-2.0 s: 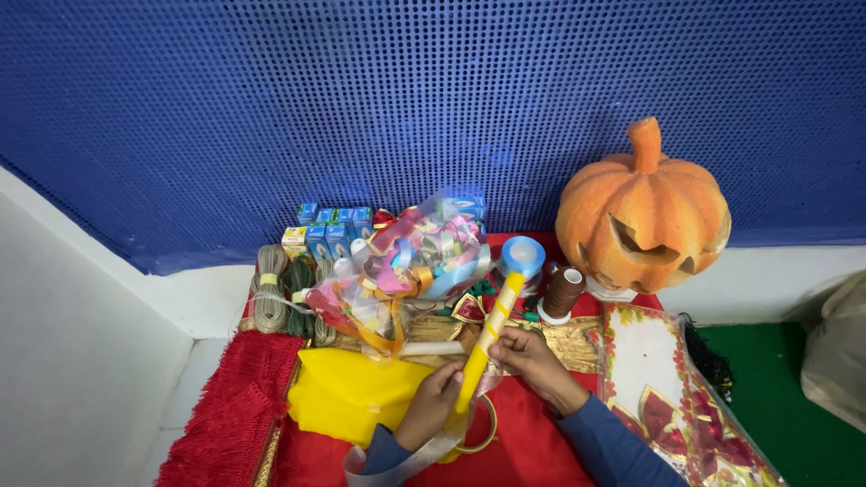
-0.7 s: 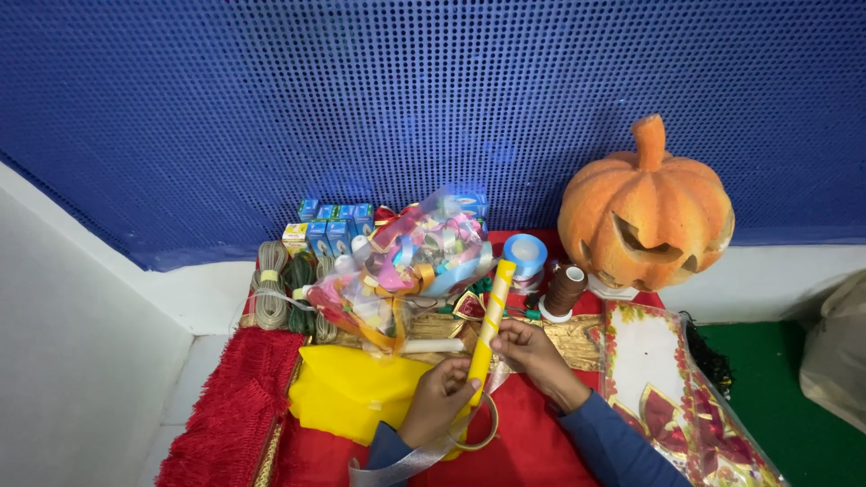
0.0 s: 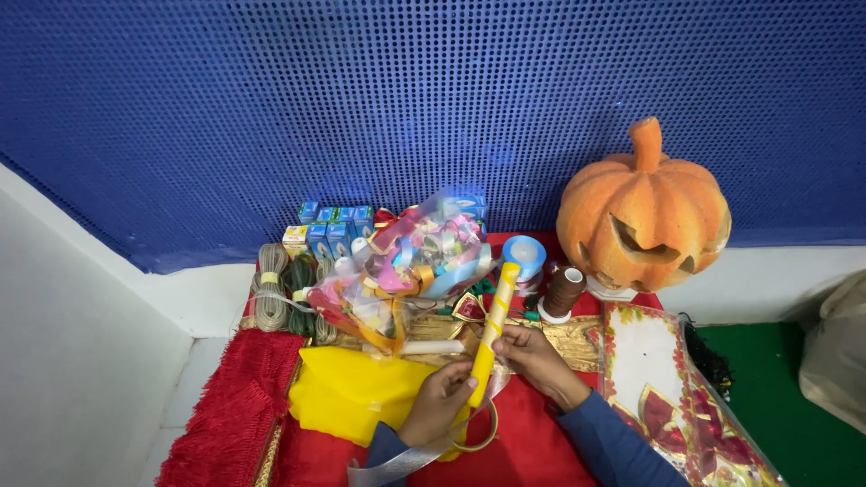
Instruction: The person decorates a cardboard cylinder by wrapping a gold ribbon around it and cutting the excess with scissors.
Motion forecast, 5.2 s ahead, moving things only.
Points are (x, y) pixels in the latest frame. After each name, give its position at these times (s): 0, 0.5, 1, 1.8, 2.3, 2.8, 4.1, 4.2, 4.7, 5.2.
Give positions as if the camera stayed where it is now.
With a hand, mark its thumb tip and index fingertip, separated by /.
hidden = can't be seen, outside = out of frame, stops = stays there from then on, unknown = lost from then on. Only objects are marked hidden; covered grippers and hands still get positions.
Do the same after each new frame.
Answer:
sheer pale gold ribbon: (471, 413) (470, 417) (472, 413) (478, 395) (479, 393) (479, 391) (484, 397) stops

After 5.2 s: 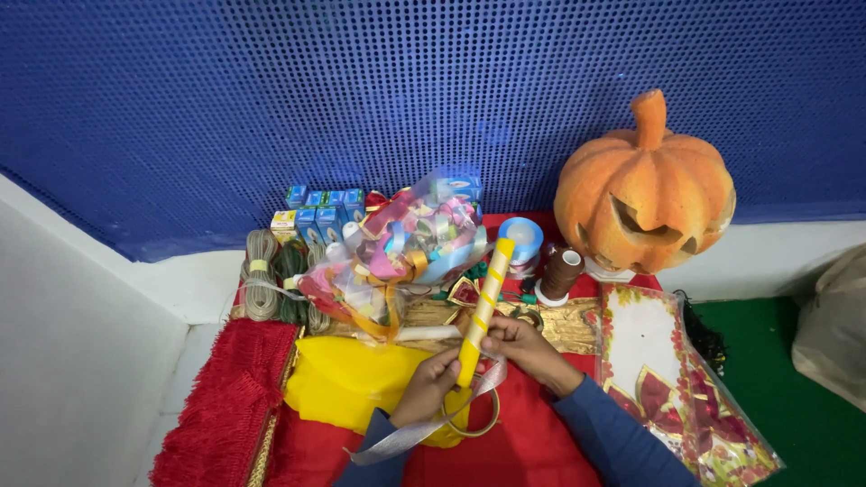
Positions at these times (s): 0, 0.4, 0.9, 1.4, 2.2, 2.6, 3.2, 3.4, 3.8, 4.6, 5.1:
sheer pale gold ribbon: (484, 383) (485, 382) (485, 383) (489, 383) (492, 396) (485, 391) (504, 400) stops
left hand: (460, 366)/(477, 358) (461, 361)/(478, 359) (457, 362)/(475, 350) (462, 363)/(474, 349) (473, 377)/(465, 345) (467, 367)/(466, 347) (457, 365)/(467, 349) (457, 365)/(469, 350) (457, 360)/(461, 334) (463, 362)/(461, 353) (458, 363)/(464, 358)

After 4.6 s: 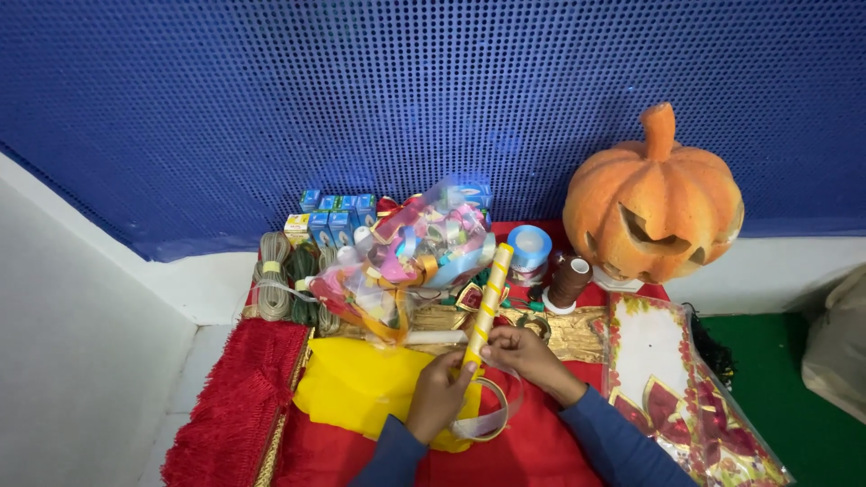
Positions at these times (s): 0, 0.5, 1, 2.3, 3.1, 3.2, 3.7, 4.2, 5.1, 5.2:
yellow cardboard cylinder: (487, 311) (482, 308) (483, 307) (478, 302) (484, 304) (486, 304) (483, 300) (484, 299) (454, 306) (455, 307)
sheer pale gold ribbon: (514, 402) (508, 401) (500, 409) (497, 402) (494, 400) (494, 400) (491, 402) (490, 398) (482, 404) (482, 404)
left hand: (471, 366)/(468, 357) (465, 367)/(471, 362) (463, 367)/(465, 350) (462, 362)/(455, 338) (466, 365)/(464, 338) (464, 364)/(464, 339) (464, 363)/(470, 352) (469, 362)/(475, 361) (473, 364)/(468, 350) (472, 363)/(466, 349)
right hand: (485, 353)/(480, 347) (484, 357)/(476, 341) (481, 358)/(474, 347) (481, 358)/(470, 343) (486, 362)/(473, 350) (486, 362)/(475, 350) (484, 357)/(474, 345) (485, 355)/(478, 341) (475, 377)/(471, 361) (474, 376)/(471, 362)

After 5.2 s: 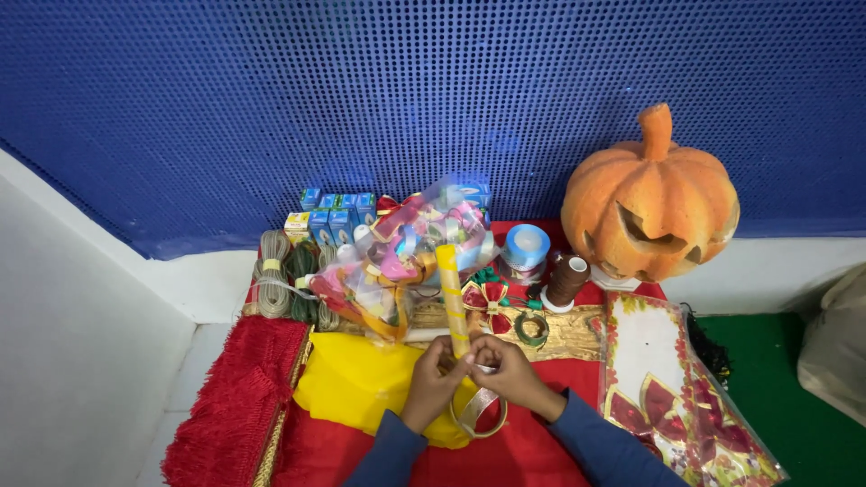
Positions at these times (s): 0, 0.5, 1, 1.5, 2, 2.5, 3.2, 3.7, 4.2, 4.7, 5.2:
yellow cardboard cylinder: (453, 304) (436, 311) (437, 311) (436, 315) (438, 316) (439, 315) (436, 312) (440, 312) (438, 322) (438, 319) (446, 330)
sheer pale gold ribbon: (480, 402) (489, 398) (491, 402) (491, 404) (489, 403) (502, 408) (497, 399) (499, 394) (500, 396) (510, 390) (510, 381)
left hand: (471, 361)/(464, 347) (456, 356)/(459, 342) (455, 357)/(461, 338) (453, 355)/(462, 340) (455, 360)/(466, 343) (462, 360)/(471, 339) (455, 355)/(455, 331) (459, 357)/(458, 334) (459, 363)/(461, 335) (456, 360)/(462, 340) (469, 368)/(474, 346)
right hand: (472, 374)/(469, 359) (469, 367)/(467, 357) (471, 367)/(472, 364) (474, 370)/(471, 367) (477, 373)/(468, 370) (472, 375)/(466, 373) (471, 366)/(473, 365) (480, 360)/(479, 359) (481, 362)/(480, 362) (491, 370)/(487, 365) (500, 354)/(499, 353)

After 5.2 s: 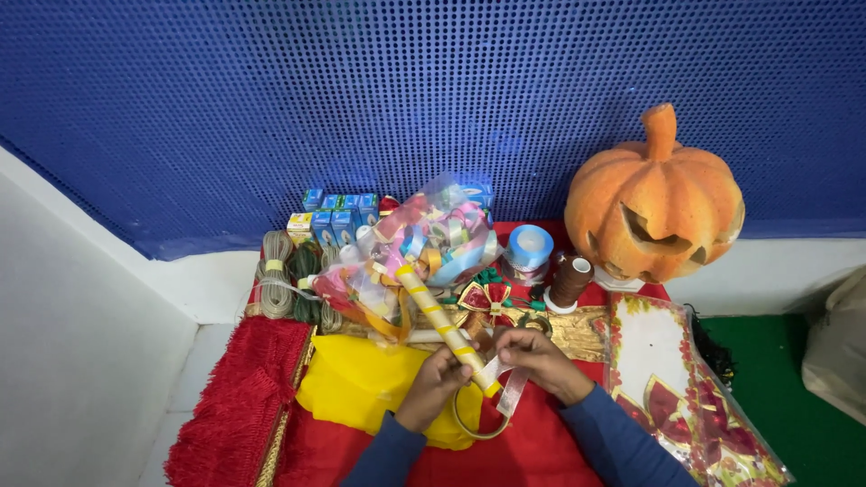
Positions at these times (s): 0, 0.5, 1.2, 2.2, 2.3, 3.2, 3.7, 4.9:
yellow cardboard cylinder: (448, 331) (442, 336) (431, 335) (419, 340) (420, 341) (416, 342) (416, 345) (424, 351)
sheer pale gold ribbon: (511, 383) (513, 382) (515, 394) (490, 380) (490, 380) (485, 412) (499, 371) (495, 332)
left hand: (471, 370)/(475, 347) (473, 373)/(474, 347) (466, 362)/(465, 343) (461, 358)/(459, 339) (460, 357)/(458, 338) (462, 356)/(464, 351) (467, 357)/(466, 360) (468, 372)/(463, 353)
right hand: (502, 356)/(500, 355) (491, 362)/(492, 363) (488, 363)/(481, 357) (488, 368)/(503, 356) (481, 370)/(499, 369) (477, 374)/(477, 373) (480, 357)/(485, 355) (486, 351)/(482, 346)

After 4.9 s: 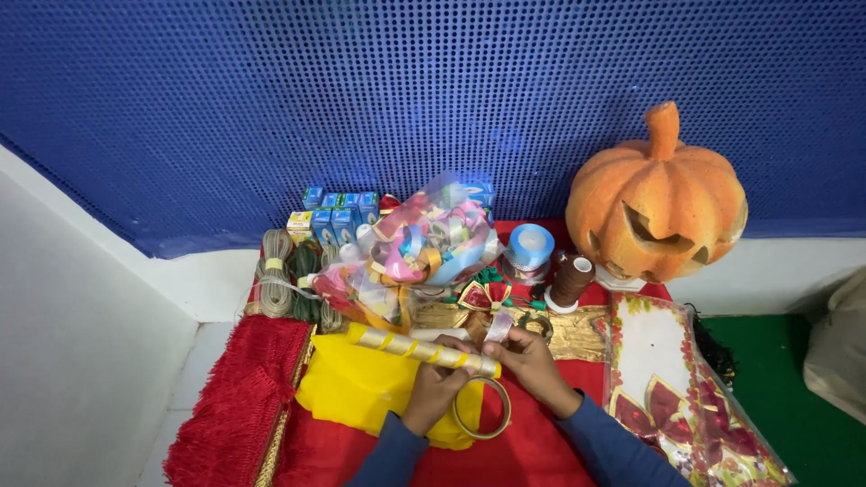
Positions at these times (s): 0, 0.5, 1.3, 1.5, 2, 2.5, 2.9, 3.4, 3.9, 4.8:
left hand: (470, 371)/(465, 352) (473, 380)/(471, 360) (472, 384)/(474, 367) (472, 383)/(474, 366) (475, 376)/(473, 350) (481, 375)/(472, 341) (480, 374)/(469, 350) (477, 369)/(473, 346) (474, 392)/(470, 371) (471, 368)/(464, 349)

